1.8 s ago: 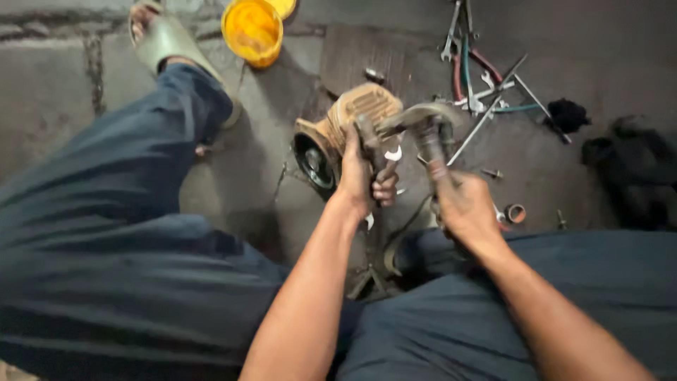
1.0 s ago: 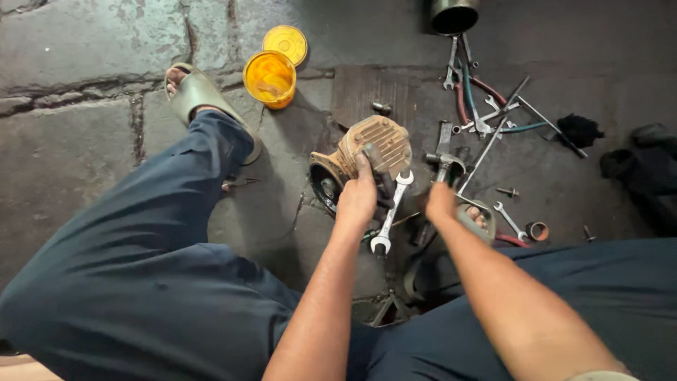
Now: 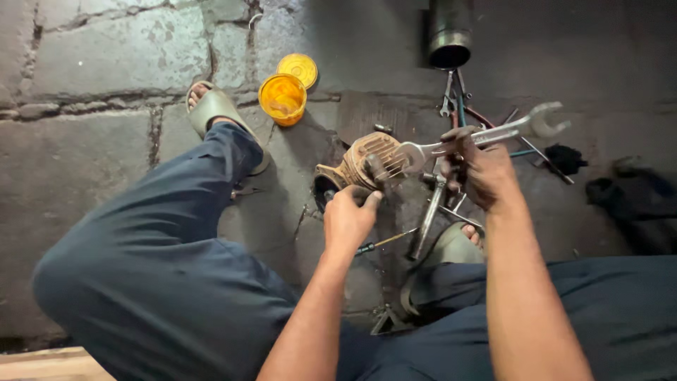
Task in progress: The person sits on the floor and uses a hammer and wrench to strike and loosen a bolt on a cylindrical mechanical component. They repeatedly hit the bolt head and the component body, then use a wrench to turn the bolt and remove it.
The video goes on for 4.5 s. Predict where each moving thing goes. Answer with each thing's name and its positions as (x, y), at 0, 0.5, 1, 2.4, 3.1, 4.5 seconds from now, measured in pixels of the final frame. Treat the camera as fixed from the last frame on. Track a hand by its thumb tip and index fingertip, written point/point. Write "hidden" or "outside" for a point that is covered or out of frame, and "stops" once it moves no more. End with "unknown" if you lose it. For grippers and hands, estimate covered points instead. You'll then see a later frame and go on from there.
large double open-ended wrench: (483, 138) (448, 149) (432, 143) (436, 131) (475, 74) (329, 206)
left hand: (378, 192)/(366, 192) (386, 189)/(381, 194) (385, 190)/(379, 194) (403, 173)/(396, 160) (412, 173)/(404, 170) (364, 180)/(345, 192)
right hand: (464, 130)/(450, 138) (446, 150)/(454, 141) (419, 161)/(433, 144) (404, 168)/(417, 150) (511, 69)/(469, 99) (325, 230)/(309, 214)

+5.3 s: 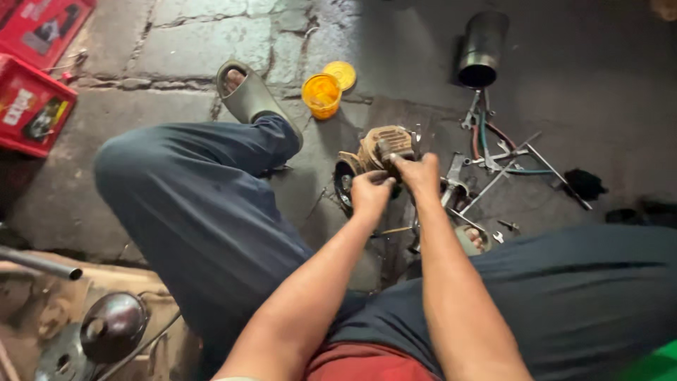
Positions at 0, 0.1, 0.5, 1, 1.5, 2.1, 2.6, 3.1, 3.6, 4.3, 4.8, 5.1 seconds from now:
large double open-ended wrench: (414, 147) (406, 151) (404, 149) (393, 159) (495, 169) (510, 109) (462, 131) (448, 149) (453, 128) (450, 145) (384, 157) (354, 179)
rusty finned compressor with pipe fitting: (374, 162) (375, 165) (373, 155) (376, 160) (373, 149) (357, 161) (370, 148) (370, 153) (372, 150) (372, 150) (375, 146) (377, 146)
left hand: (392, 177)/(389, 172) (394, 181)/(392, 177) (392, 179)/(389, 181) (399, 186)/(392, 182) (406, 179)/(402, 174) (385, 168)/(376, 156) (401, 158)/(392, 164) (399, 163)/(393, 169) (400, 162)/(396, 166) (402, 162)/(403, 170) (390, 158)/(402, 159) (375, 156)/(387, 159)
right hand: (393, 156)/(403, 159) (389, 160)/(401, 161) (384, 158)/(389, 157) (382, 161)/(396, 151) (524, 128)/(515, 139) (522, 106)/(514, 103) (459, 122)/(464, 116) (447, 143)/(456, 140) (447, 122)/(453, 121) (447, 138)/(452, 139) (373, 168)/(375, 145) (335, 185)/(346, 160)

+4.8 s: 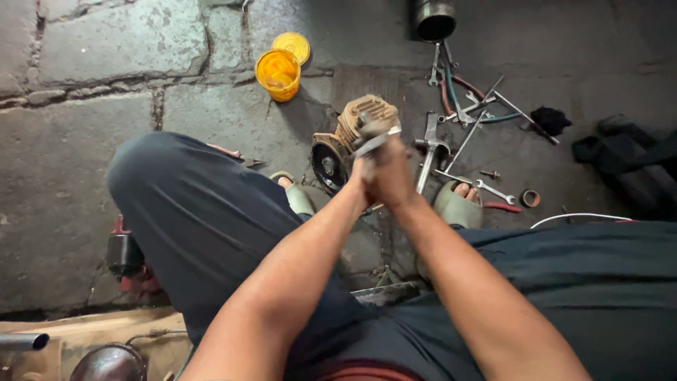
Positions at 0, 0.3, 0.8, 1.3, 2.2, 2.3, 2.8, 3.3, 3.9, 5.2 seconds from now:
large double open-ended wrench: (374, 143) (353, 171) (435, 144) (427, 139) (324, 169) (321, 183) (453, 122) (438, 126) (401, 86) (326, 156)
left hand: (373, 145)/(385, 144) (358, 146)/(371, 146) (389, 144)/(393, 159) (389, 146)/(394, 158) (372, 157)/(374, 162) (366, 160)/(365, 161) (391, 152)/(380, 150) (389, 153)/(379, 152) (391, 161)/(382, 161) (392, 154)/(379, 150)
right hand: (365, 157)/(363, 132) (333, 181)/(341, 152) (445, 137)/(443, 135) (434, 133)/(433, 133) (329, 176)/(317, 168) (320, 186)/(311, 177) (454, 109)/(449, 113) (441, 115)/(442, 116) (386, 109)/(390, 92) (339, 169)/(325, 147)

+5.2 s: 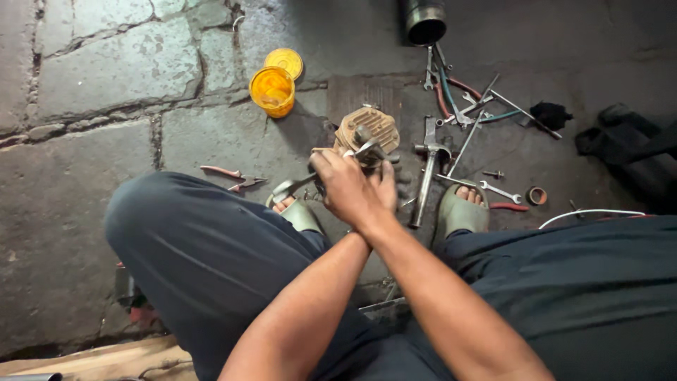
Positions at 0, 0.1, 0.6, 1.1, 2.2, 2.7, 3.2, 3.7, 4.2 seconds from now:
large double open-ended wrench: (323, 173) (326, 172) (465, 123) (435, 141) (438, 132) (373, 116) (429, 94) (434, 142) (327, 172)
left hand: (391, 162)/(377, 158) (390, 165)/(384, 161) (389, 157)/(407, 165) (388, 156)/(405, 168) (385, 156)/(392, 174) (380, 163)/(387, 171) (391, 168)/(381, 170) (394, 168)/(382, 172) (396, 171)/(383, 163)
right hand: (338, 185)/(321, 163) (331, 185)/(314, 159) (463, 115)/(467, 113) (440, 129)/(438, 130) (437, 122)/(437, 123) (363, 144)/(363, 125) (406, 95)/(411, 85) (444, 129)/(437, 134) (333, 184)/(317, 160)

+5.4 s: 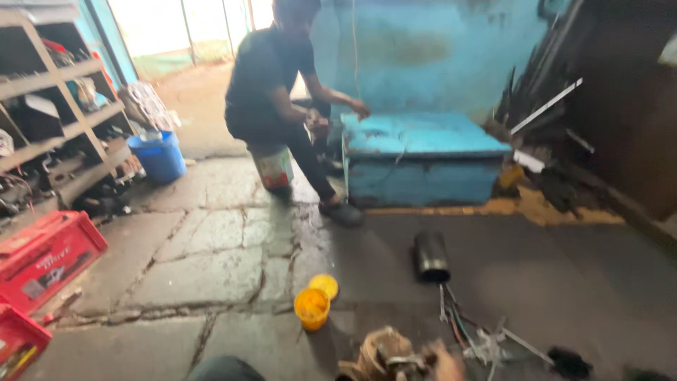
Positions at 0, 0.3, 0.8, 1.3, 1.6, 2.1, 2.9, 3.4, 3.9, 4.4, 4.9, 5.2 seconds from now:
large double open-ended wrench: (384, 353) (390, 350) outside outside (440, 380) (443, 369) (452, 336) (472, 363) (470, 358) outside outside outside
rusty finned compressor with pipe fitting: (379, 356) (384, 372) (393, 364) (385, 369) (381, 368) (380, 346) (386, 372) (382, 371) (380, 375) (382, 373) outside (395, 368)
left hand: (400, 334)/(396, 343) outside (408, 380)/(392, 377) outside outside (408, 349)/(405, 355) (419, 380)/outside outside outside outside outside (385, 357)/(381, 352)

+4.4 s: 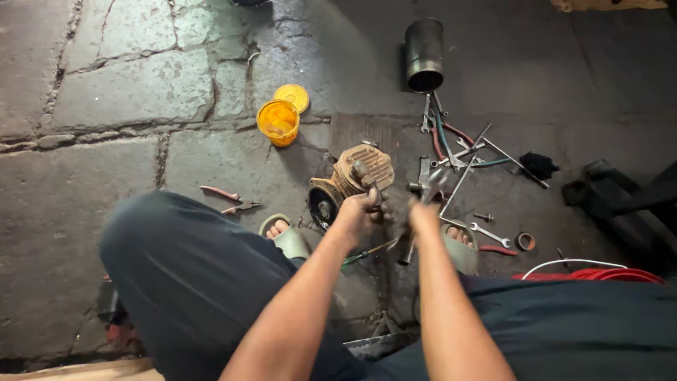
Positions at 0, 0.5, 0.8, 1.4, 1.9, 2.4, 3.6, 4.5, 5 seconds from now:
large double open-ended wrench: (426, 201) (398, 242) (398, 242) (398, 242) (398, 242) (398, 242) (486, 183) (437, 237) (417, 267)
rusty finned compressor with pipe fitting: (352, 181) (355, 191) (366, 176) (370, 171) (373, 175) (357, 176) (357, 172) (355, 187) (355, 188)
left hand: (375, 188)/(384, 197) (388, 226)/(376, 222) (355, 167)/(351, 162) (363, 179)/(355, 178) (364, 178)/(355, 179) (372, 180)/(368, 188) (385, 186)/(388, 197) (388, 193)/(393, 200) (389, 201)/(394, 201)
right hand: (415, 199)/(417, 206) (391, 189)/(384, 205) (393, 186)/(371, 191) (379, 183)/(392, 178) (377, 183)/(389, 173) (401, 222)/(411, 221) (506, 136)/(480, 145) (443, 180)/(431, 183) (417, 191)/(412, 196)

